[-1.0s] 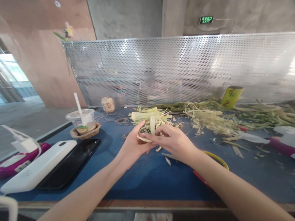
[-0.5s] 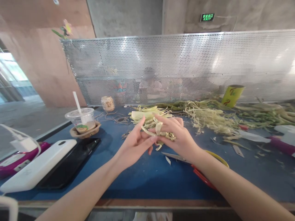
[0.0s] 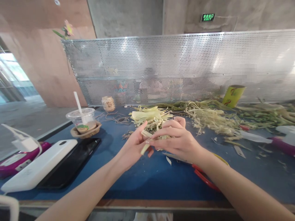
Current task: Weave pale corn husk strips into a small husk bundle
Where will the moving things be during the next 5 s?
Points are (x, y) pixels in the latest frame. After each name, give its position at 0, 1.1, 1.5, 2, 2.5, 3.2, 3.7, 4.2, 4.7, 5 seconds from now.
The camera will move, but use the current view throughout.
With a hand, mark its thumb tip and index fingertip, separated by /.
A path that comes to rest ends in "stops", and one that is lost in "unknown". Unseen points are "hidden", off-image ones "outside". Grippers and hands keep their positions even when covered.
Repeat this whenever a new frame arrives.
small woven corn husk bundle: (152, 139) (156, 139) (158, 136) (158, 138) (158, 139) (159, 139) (159, 137) (163, 132) (163, 130) (165, 130)
right hand: (159, 146)/(149, 145) (161, 144)/(167, 146) (162, 142)/(167, 145) (162, 145)/(167, 149) (161, 148)/(167, 152) (159, 149)/(165, 150) (159, 148)/(166, 148) (159, 136)/(159, 128) (158, 135)/(159, 118) (158, 136)/(159, 113)

